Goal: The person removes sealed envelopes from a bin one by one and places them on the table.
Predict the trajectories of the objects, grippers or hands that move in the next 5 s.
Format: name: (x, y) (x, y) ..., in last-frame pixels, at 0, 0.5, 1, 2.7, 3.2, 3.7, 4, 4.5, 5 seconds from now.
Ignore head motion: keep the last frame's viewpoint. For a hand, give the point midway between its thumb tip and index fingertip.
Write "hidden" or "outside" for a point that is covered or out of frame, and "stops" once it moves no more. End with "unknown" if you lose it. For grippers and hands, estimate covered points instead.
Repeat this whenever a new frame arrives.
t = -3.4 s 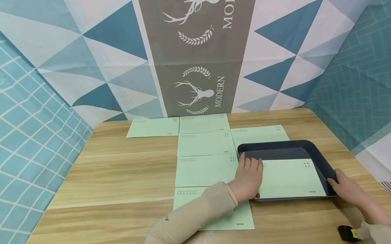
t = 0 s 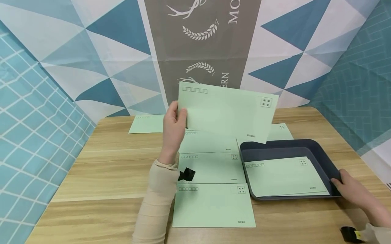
light green envelope: (226, 113) (193, 108) (175, 112) (148, 134) (150, 137) (151, 141) stops
left hand: (182, 105) (153, 104) (138, 108) (115, 129) (118, 134) (119, 139) (120, 140) (120, 143) (121, 145)

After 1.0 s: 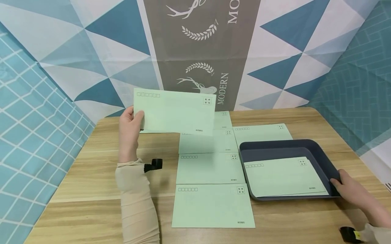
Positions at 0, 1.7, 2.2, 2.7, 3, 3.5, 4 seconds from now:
light green envelope: (175, 112) (147, 135) (149, 138) (151, 141) stops
left hand: (137, 108) (115, 129) (117, 135) (119, 139) (119, 140) (120, 143) (120, 146)

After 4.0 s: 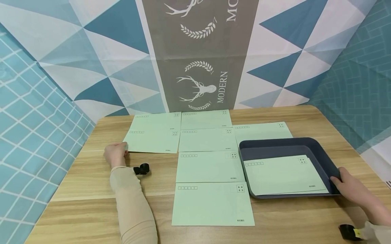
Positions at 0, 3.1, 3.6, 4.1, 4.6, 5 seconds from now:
light green envelope: (283, 175) (283, 175) (284, 175) (288, 173) (293, 175) (299, 181)
left hand: (120, 145) (260, 178) (262, 178) (264, 163) (266, 170) (265, 188)

